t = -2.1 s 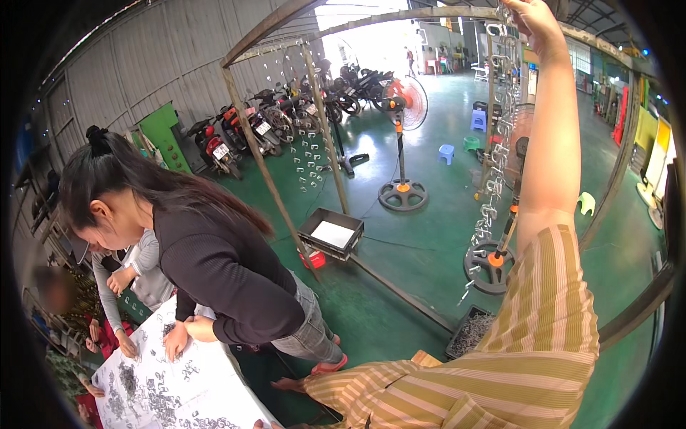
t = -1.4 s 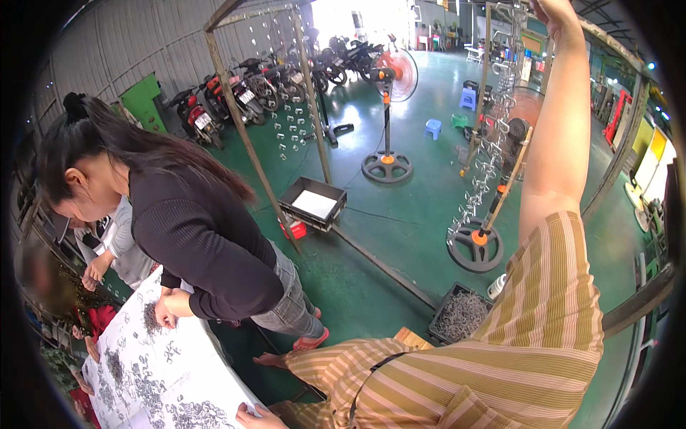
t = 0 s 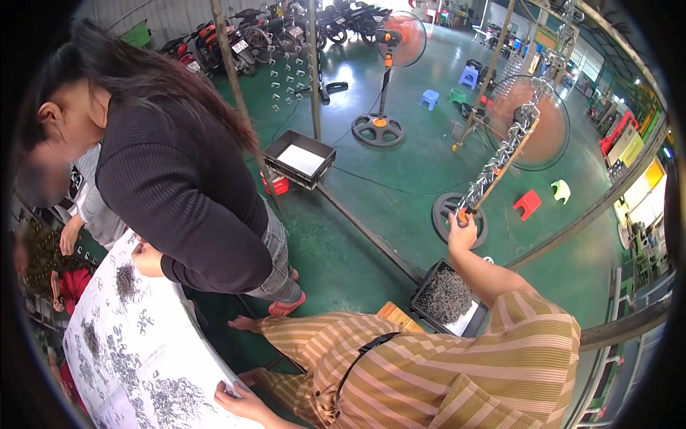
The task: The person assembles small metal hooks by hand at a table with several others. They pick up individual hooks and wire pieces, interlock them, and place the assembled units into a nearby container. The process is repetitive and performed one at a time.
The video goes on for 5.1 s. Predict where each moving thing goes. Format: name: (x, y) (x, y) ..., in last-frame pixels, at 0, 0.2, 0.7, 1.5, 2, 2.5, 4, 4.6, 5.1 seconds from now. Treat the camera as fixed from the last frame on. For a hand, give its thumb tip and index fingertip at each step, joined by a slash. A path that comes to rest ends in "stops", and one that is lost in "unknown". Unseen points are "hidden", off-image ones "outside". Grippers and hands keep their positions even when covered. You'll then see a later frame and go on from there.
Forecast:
long chain of metal hooks: (520, 134) (517, 133) (519, 132) (521, 120) (520, 120) (522, 119) (485, 177) hidden hidden
short chain of hooks and wire links: hidden hidden hidden hidden hidden hidden (353, 259) (259, 372) (259, 393)
left hand: (233, 387)/(222, 385) (233, 387)/(222, 385) (234, 387)/(222, 385) (234, 387)/(224, 385) (234, 386)/(225, 385) (234, 387)/(225, 385) (239, 384)/(232, 383) (261, 377)/(253, 376) (266, 390)/(260, 392)
right hand: (448, 215)/(464, 215) (448, 214)/(458, 213) (447, 214)/(450, 218) (442, 214)/(445, 214) (438, 221)/(442, 225) (446, 224)/(451, 227) (355, 258)/(360, 259) (266, 373)/(264, 370) (245, 393)/(229, 397)

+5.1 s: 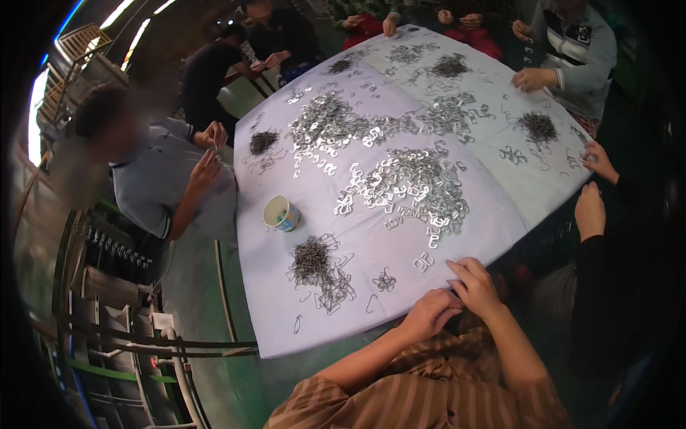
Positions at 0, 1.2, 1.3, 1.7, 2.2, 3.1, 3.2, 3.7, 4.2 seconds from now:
short chain of hooks and wire links: (454, 302) (459, 284) (461, 284) (459, 285) (462, 287) (459, 303) stops
flat silver hook: (428, 258) (462, 281) hidden hidden hidden hidden hidden hidden hidden
left hand: (456, 310)/(456, 306) (460, 299)/(458, 296) (461, 297)/(459, 294) (461, 297)/(459, 296) (463, 301)/(460, 298) (332, 260)/(321, 248) (326, 261)/(315, 247) (316, 251)/(313, 238) (348, 242)/(349, 240)
right hand: (452, 282)/(450, 265) (463, 276)/(466, 274) (465, 279)/(468, 277) (464, 284)/(467, 283) (470, 292)/(472, 290) (469, 302)/(470, 299) stops

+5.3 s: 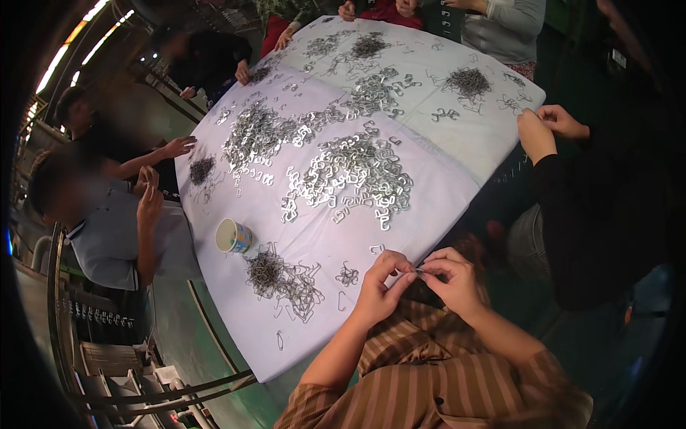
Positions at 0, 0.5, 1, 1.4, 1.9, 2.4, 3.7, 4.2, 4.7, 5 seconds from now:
short chain of hooks and wire links: (417, 270) (418, 273) (420, 280) (426, 280) (424, 258) (423, 259) (425, 272) (420, 278) (420, 277) (425, 277)
flat silver hook: hidden hidden hidden (411, 204) (423, 245) (421, 255) hidden hidden hidden hidden
left hand: (413, 276)/(409, 272) (414, 272)/(410, 269) (417, 277)/(415, 275) (426, 279)/(424, 275) (426, 269)/(423, 264) (426, 269)/(422, 266) (301, 264)/(301, 265) (311, 259)/(307, 260) (409, 276)/(407, 271) (418, 279)/(417, 274)
right hand: (422, 276)/(422, 269) (426, 276)/(427, 271) (416, 219)/(414, 209) (413, 206)/(414, 201) (429, 244)/(427, 239) (434, 256)/(432, 252) (439, 271)/(437, 269) stops

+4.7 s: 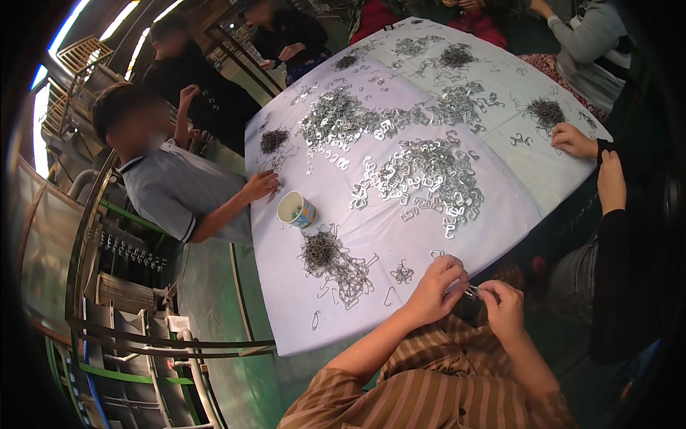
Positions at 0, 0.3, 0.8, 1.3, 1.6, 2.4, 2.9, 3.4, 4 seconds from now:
short chain of hooks and wire links: (472, 291) (477, 291) (477, 286) (473, 289) (475, 296) (479, 303) hidden hidden (490, 282)
left hand: (461, 287)/(462, 282) (470, 292)/(470, 286) (472, 289)/(470, 284) (467, 287)/(469, 282) (471, 293)/(474, 291) (466, 285)/(466, 285) (485, 280)/(479, 269) (475, 273)/(472, 265) (429, 232)/(427, 221)
right hand: (485, 291)/(483, 290) (486, 292)/(485, 289) (483, 287)/(483, 285) (486, 271)/(486, 270) (475, 224)/(475, 214) (469, 236)/(473, 236) (477, 262)/(481, 259) (474, 265)/(479, 265) (492, 287)/(497, 284)

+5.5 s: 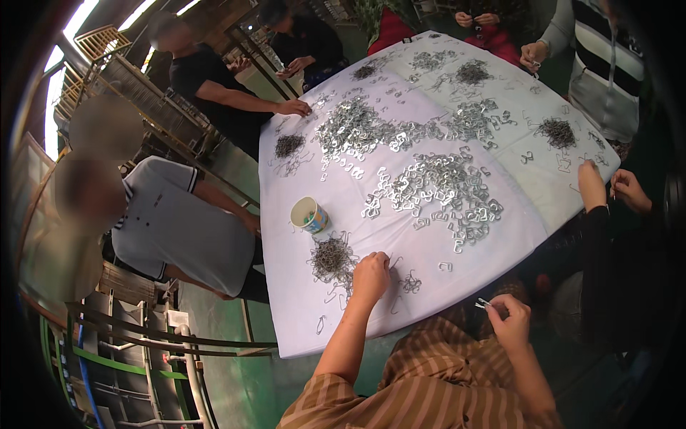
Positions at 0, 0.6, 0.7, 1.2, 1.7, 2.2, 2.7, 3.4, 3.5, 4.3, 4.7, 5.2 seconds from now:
short chain of hooks and wire links: (482, 304) (476, 301) (479, 302) (481, 301) (485, 303) (480, 312) (481, 310) (486, 286) (486, 286) (480, 292) (472, 297) (472, 299)
thin bent wire link: hidden (396, 263) (396, 263) (396, 263) (396, 263) (396, 263) (396, 263) (396, 263) (396, 263) (396, 263) (395, 259) (426, 258)
left hand: (385, 262)/(384, 263) (467, 293)/(465, 290) (474, 296)/(472, 292) (477, 301)/(476, 296) (477, 304)/(480, 300) (478, 314)/(481, 311) (479, 312)/(482, 308) (482, 299)/(482, 295) (482, 300)/(482, 296) (474, 304)/(473, 300) (391, 269)/(391, 269) (423, 267)/(420, 267)
right hand: (489, 306)/(493, 305) (485, 304)/(489, 301) (485, 304)/(489, 300) (483, 305)/(486, 300) (490, 307)/(493, 300) (483, 262)/(486, 255) (466, 241)/(471, 234) (492, 289)/(494, 288) (492, 290)/(493, 288) (490, 297)/(490, 294) stops

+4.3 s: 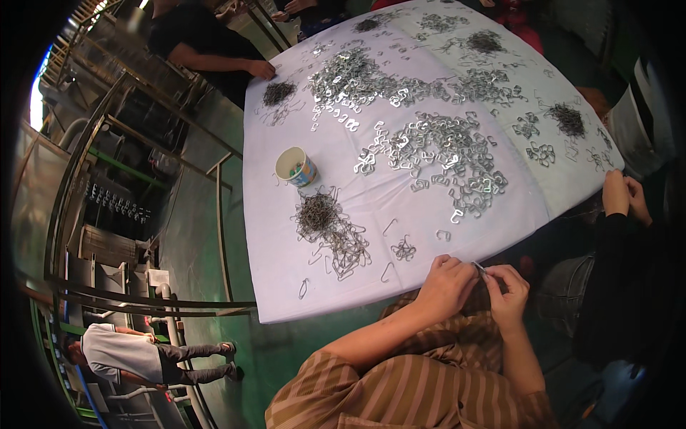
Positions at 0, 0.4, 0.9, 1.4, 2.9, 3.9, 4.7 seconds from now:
thin bent wire link: (389, 226) (388, 221) (424, 224) (470, 269) hidden hidden hidden
left hand: (471, 279)/(471, 275) (382, 231)/(382, 232) (419, 233)/(416, 233) (465, 272)/(464, 267) (479, 278)/(479, 272) (463, 272)/(462, 267) (322, 255)/(323, 256)
right hand: (489, 275)/(490, 271) (489, 275)/(490, 272) (487, 279)/(487, 275) (479, 279)/(480, 275) (492, 260)/(491, 259) (504, 266)/(502, 266) (504, 268)/(502, 264)

